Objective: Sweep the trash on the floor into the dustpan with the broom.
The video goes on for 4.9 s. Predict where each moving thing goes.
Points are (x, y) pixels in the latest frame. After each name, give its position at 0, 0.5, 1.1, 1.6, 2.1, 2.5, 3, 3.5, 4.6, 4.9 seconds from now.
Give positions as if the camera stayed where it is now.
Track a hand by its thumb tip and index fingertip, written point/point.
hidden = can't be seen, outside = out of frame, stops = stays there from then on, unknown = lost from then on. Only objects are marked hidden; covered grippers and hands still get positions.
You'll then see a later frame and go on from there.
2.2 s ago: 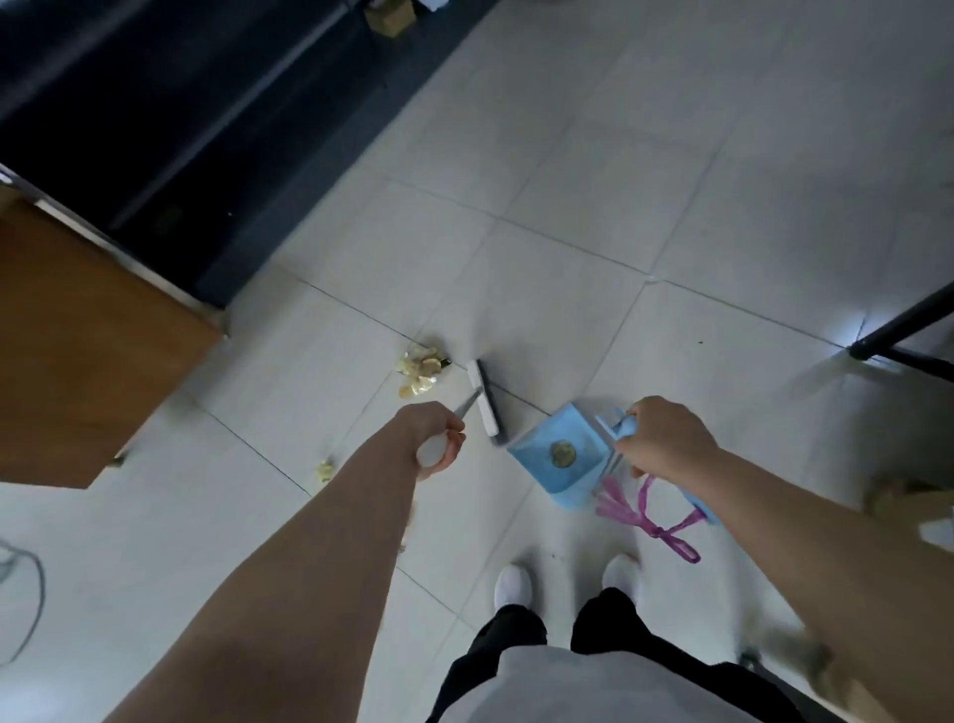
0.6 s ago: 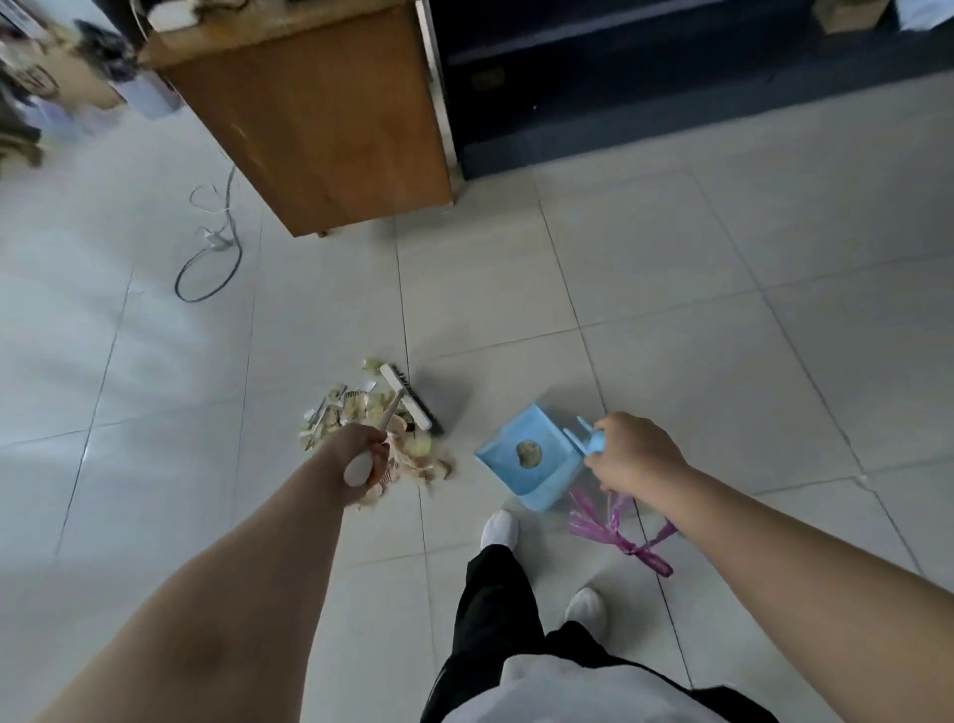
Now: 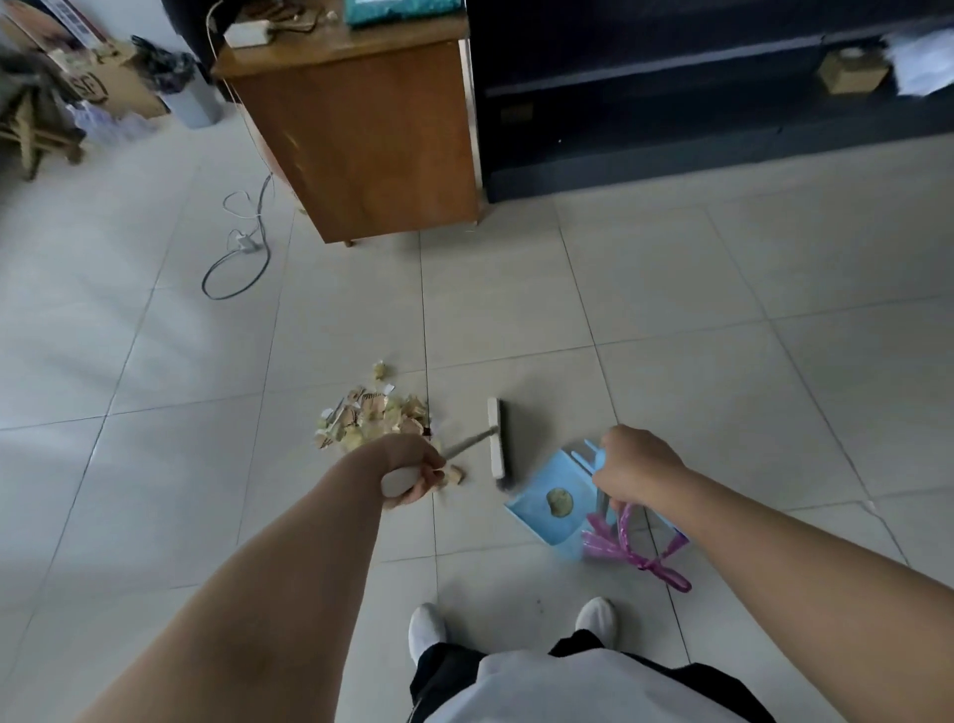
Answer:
white broom with grey handle: (490, 432) (335, 447) (233, 390) (175, 429) (190, 380) (224, 374) (227, 403) (206, 415) (310, 418) (277, 364)
blue dustpan with pink ribbon: (562, 505) (434, 512) (329, 503) (346, 479) (292, 437) (275, 422) (281, 437) (306, 466) (390, 485) (391, 467)
pile of paper and peel scraps: (379, 419) (282, 437) (370, 433) (370, 433) (370, 433) (358, 422) (331, 432) (289, 441) (359, 433) (353, 414)
left hand: (437, 470)/(435, 474) (270, 485)/(268, 488) (184, 445)/(182, 448) (186, 478)/(182, 473) (183, 435)/(175, 433) (178, 433)/(195, 433) (152, 438)/(174, 437) (150, 467)/(159, 468) (274, 442)/(270, 443) (271, 410)/(270, 407)
right hand: (615, 475)/(606, 459) (483, 487)/(477, 483) (393, 458)/(391, 459) (394, 451)/(392, 442) (347, 425)/(355, 414) (323, 402)/(328, 395) (324, 393)/(332, 390) (353, 424)/(363, 418) (437, 459)/(439, 444) (438, 458)/(440, 451)

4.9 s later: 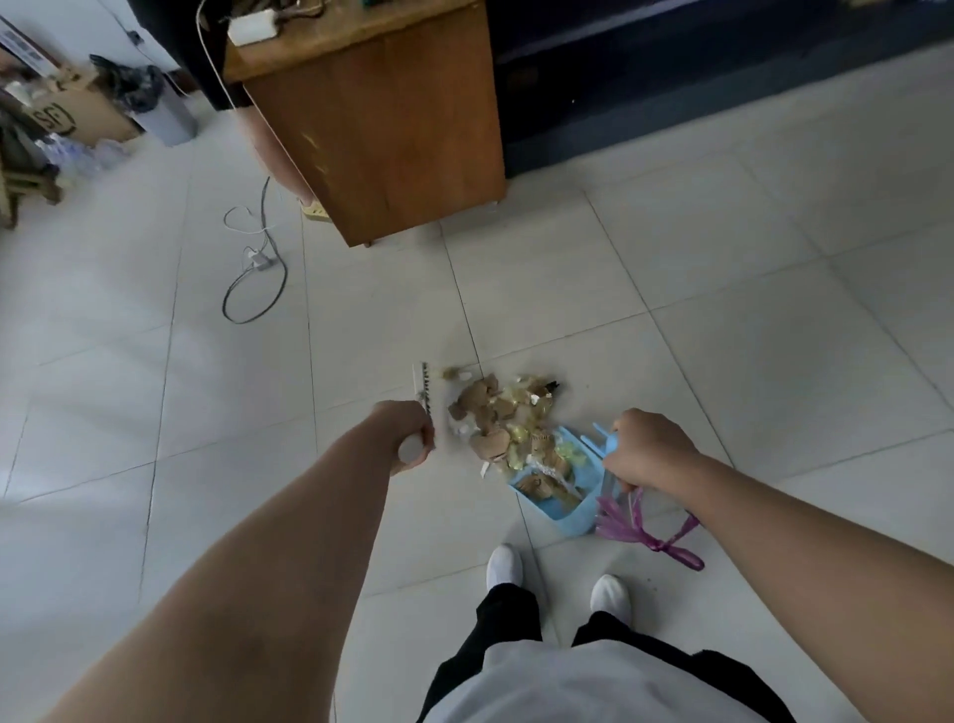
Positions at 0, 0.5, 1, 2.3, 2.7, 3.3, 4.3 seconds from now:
white broom with grey handle: (422, 391) (411, 363) (448, 400) (524, 346) (540, 375) (538, 466) (519, 451)
blue dustpan with pink ribbon: (568, 483) (509, 459) (517, 468) (573, 483) (558, 468) (574, 500) (585, 583)
pile of paper and peel scraps: (517, 432) (473, 406) (492, 422) (558, 436) (547, 426) (561, 491) (572, 561)
left hand: (425, 442)/(429, 439) (382, 420)/(385, 418) (430, 457)/(429, 450) (495, 384)/(494, 387) (468, 410)/(475, 408) (439, 481)/(463, 475) (438, 489)/(453, 483)
right hand: (625, 466)/(619, 458) (569, 455)/(575, 441) (577, 464)/(578, 452) (631, 521)/(637, 506) (624, 496)/(627, 483) (635, 497)/(639, 492) (666, 604)/(671, 577)

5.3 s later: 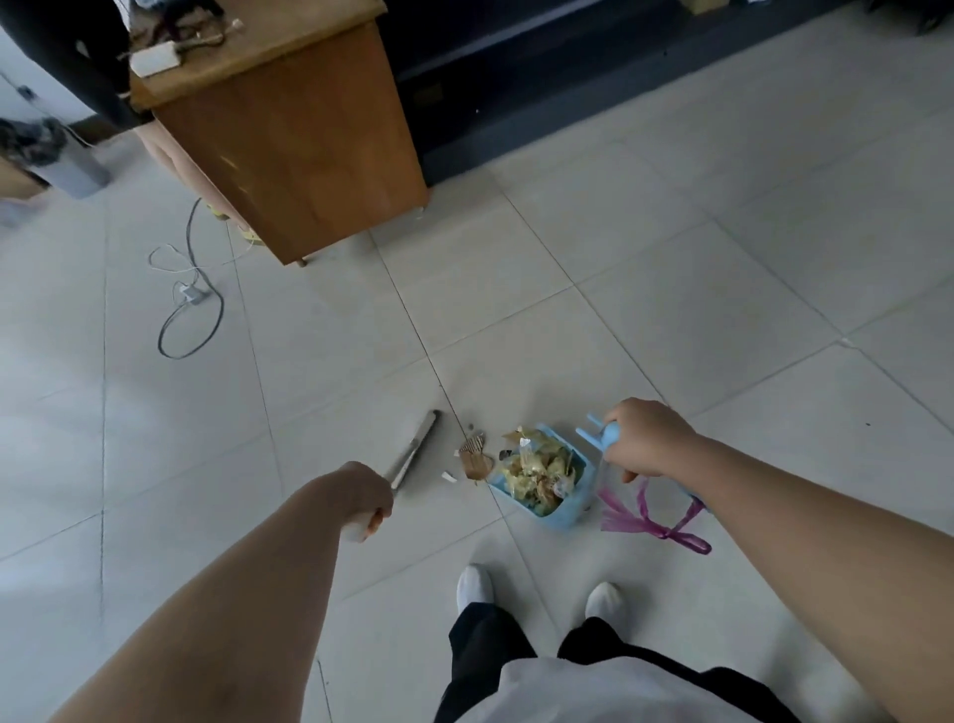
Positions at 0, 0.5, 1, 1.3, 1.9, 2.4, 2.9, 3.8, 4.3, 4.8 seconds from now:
white broom with grey handle: (413, 449) (519, 469) (533, 472) (531, 420) (493, 362) (472, 444) (446, 465) (490, 605) (467, 658) (263, 681)
blue dustpan with pink ribbon: (549, 480) (571, 482) (576, 493) (578, 492) (541, 493) (516, 535) (538, 613) (531, 633) (515, 670) (348, 650)
pile of paper and peel scraps: (535, 470) (559, 477) (566, 484) (568, 484) (535, 486) (515, 520) (534, 588) (529, 611) (516, 647) (355, 632)
left hand: (372, 518)/(378, 514) (468, 533)/(474, 519) (454, 500)/(467, 488) (442, 440)/(451, 432) (449, 411)/(448, 411) (394, 475)/(412, 469) (355, 518)/(380, 510) (395, 630)/(417, 610) (380, 686)/(391, 678) outside/(188, 720)
right hand: (617, 448)/(614, 445) (620, 447)/(612, 430) (620, 446)/(615, 430) (633, 460)/(626, 445) (615, 523)/(610, 510) (597, 572)/(601, 543) (609, 630)/(616, 594) (593, 664)/(597, 653) (569, 674)/(572, 664) (403, 665)/(413, 614)

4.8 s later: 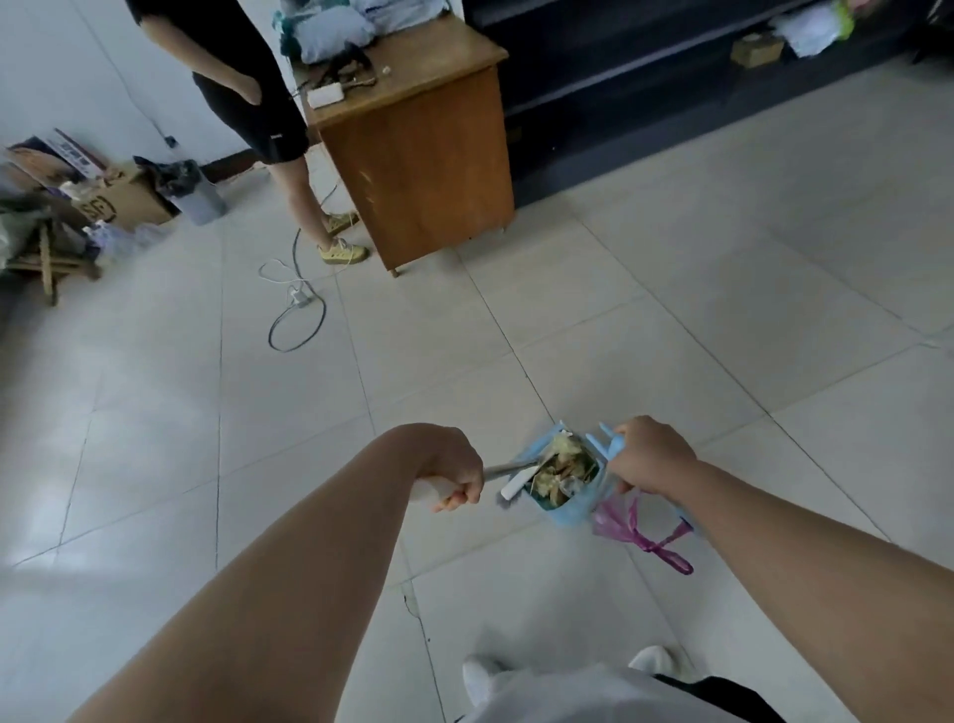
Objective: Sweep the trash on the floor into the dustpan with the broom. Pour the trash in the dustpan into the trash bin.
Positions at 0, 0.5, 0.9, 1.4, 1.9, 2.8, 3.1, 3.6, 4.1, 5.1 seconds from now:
white broom with grey handle: (525, 468) (314, 491) (194, 531) (161, 480) (88, 405) outside outside outside outside (2, 139)
blue dustpan with pink ribbon: (565, 477) (377, 483) (268, 511) (236, 468) (162, 406) (75, 344) (68, 295) (37, 245) (11, 220) (41, 157)
pile of paper and peel scraps: (562, 473) (373, 478) (263, 506) (230, 466) (153, 405) (69, 343) (63, 295) (32, 244) (7, 218) (39, 155)
left hand: (463, 496)/(468, 494) (256, 532)/(273, 526) (148, 578)/(153, 574) (102, 527)/(106, 522) (45, 453)/(41, 447) outside outside outside outside outside
right hand: (621, 479)/(616, 453) (423, 468)/(427, 437) (314, 463)/(311, 453) (264, 409)/(261, 400) (199, 358)/(191, 362) (103, 307)/(105, 303) (92, 265)/(92, 265) (64, 221)/(65, 222) (38, 204)/(38, 203) (57, 141)/(64, 142)

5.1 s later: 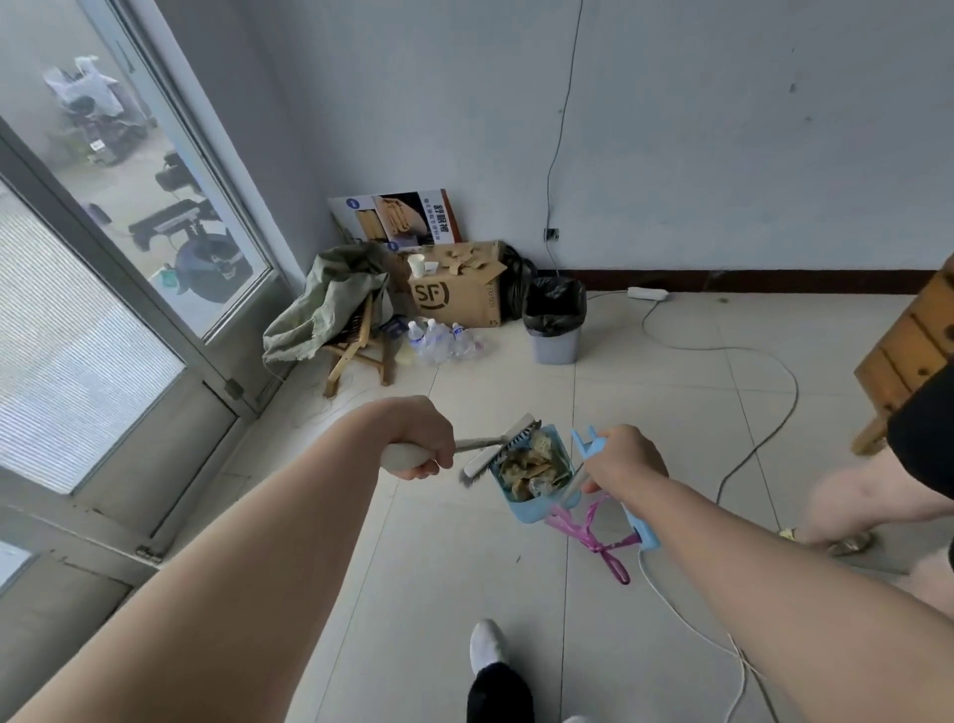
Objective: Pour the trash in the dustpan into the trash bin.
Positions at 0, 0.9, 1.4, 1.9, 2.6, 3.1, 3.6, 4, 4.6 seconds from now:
white broom with grey handle: (498, 443) (518, 199) (564, 153) (578, 142) (586, 137) (585, 127) (591, 128) (579, 127) (601, 132)
blue dustpan with pink ribbon: (537, 476) (536, 247) (560, 209) (561, 206) (561, 204) (560, 198) (563, 193) (553, 191) (576, 190)
pile of paper and peel scraps: (532, 467) (531, 302) (530, 278) (537, 277) (539, 275) (533, 268) (551, 273) (562, 300) (562, 300)
left hand: (440, 459)/(441, 459) (473, 206)/(478, 212) (522, 164)/(523, 171) (540, 150)/(543, 158) (548, 137)/(551, 144) (557, 132)/(558, 139) (554, 137)/(561, 139) (539, 138)/(542, 142) (557, 145)/(565, 149)
right hand: (603, 466)/(598, 446) (586, 263)/(587, 257) (601, 226)/(611, 230) (608, 236)/(611, 239) (604, 231)/(612, 238) (606, 236)/(611, 230) (602, 240)/(607, 232) (595, 240)/(600, 232) (608, 246)/(614, 233)

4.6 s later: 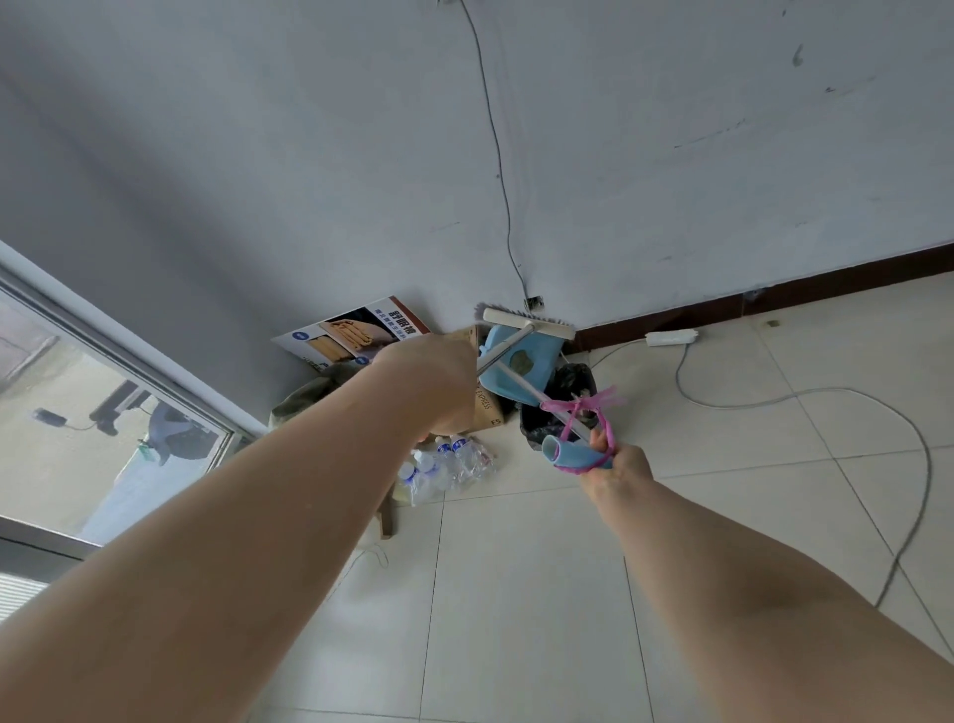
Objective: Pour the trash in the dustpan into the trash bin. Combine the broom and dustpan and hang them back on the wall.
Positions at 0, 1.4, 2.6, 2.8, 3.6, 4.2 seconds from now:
white broom with grey handle: (522, 329) (454, 379) (409, 647) (436, 648) (521, 599) (534, 597)
blue dustpan with pink ribbon: (522, 367) (579, 406) (479, 670) (505, 665) (568, 631) (572, 625)
left hand: (443, 389)/(470, 365) (394, 400)/(392, 403) (348, 620)/(352, 615) (385, 624)/(386, 621) (485, 572)/(490, 582) (570, 538)/(558, 548)
right hand: (597, 444)/(600, 431) (620, 368)/(619, 373) (553, 629)/(551, 622) (564, 624)/(564, 615) (611, 623)/(611, 588) (614, 591)/(627, 572)

